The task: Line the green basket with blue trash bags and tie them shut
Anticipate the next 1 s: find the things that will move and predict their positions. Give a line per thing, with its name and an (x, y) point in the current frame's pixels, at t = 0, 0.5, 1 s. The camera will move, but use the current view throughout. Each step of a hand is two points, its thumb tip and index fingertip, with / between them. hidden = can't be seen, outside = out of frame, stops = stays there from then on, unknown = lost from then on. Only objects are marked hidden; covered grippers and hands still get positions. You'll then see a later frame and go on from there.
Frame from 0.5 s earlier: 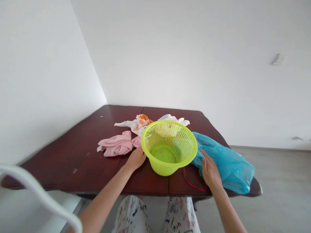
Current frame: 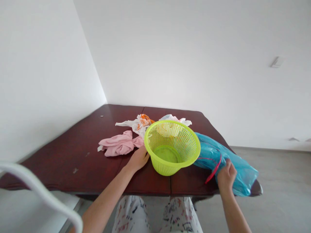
blue drawstring trash bag: (228, 165) (226, 129) (205, 130)
right hand: (229, 160)/(224, 169) (217, 118)/(212, 118) (194, 135)/(194, 129)

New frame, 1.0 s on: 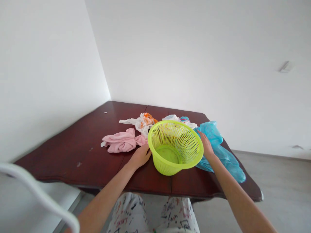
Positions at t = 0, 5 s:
blue drawstring trash bag: (208, 133) (233, 152)
blue drawstring trash bag: (225, 162) (194, 118)
left hand: (151, 150)/(156, 149) (150, 65)/(146, 78)
right hand: (196, 136)/(196, 131) (255, 101)/(243, 107)

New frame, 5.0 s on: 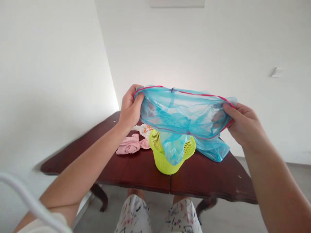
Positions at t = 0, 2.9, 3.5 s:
blue drawstring trash bag: (181, 120) (172, 139) (172, 142)
right hand: (220, 105)/(215, 109) (191, 148)/(194, 146) (195, 157)/(191, 151)

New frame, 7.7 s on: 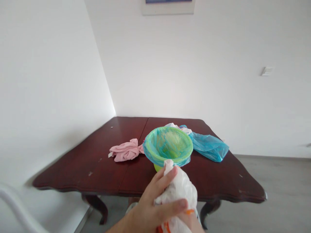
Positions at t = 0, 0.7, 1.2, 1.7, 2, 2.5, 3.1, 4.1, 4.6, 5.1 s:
blue drawstring trash bag: (168, 146) (168, 146) (168, 146) (168, 146) (168, 146) (168, 145) (169, 137) (169, 137) (172, 143) (166, 145)
white and orange plastic bag: (177, 194) (173, 157) (171, 136) (168, 149) (168, 149) (168, 149) hidden hidden hidden hidden

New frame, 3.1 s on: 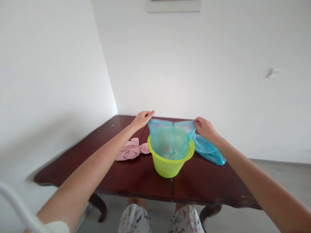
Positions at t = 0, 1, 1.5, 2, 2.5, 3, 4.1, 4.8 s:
blue drawstring trash bag: (171, 138) (172, 139) (175, 145) (170, 147) (169, 143) (174, 145) (166, 143) (173, 149)
left hand: (155, 112)/(150, 120) (144, 94)/(152, 104) (201, 126)/(189, 101) (175, 98)/(180, 105) (165, 84)/(170, 87) (171, 93)/(175, 96) (167, 84)/(179, 89) (191, 109)/(191, 103)
right hand: (195, 123)/(193, 124) (214, 102)/(207, 119) (193, 92)/(181, 97) (171, 170)/(178, 152) (174, 173)/(178, 178) (261, 132)/(237, 147) (172, 173)/(175, 168) (238, 123)/(218, 122)

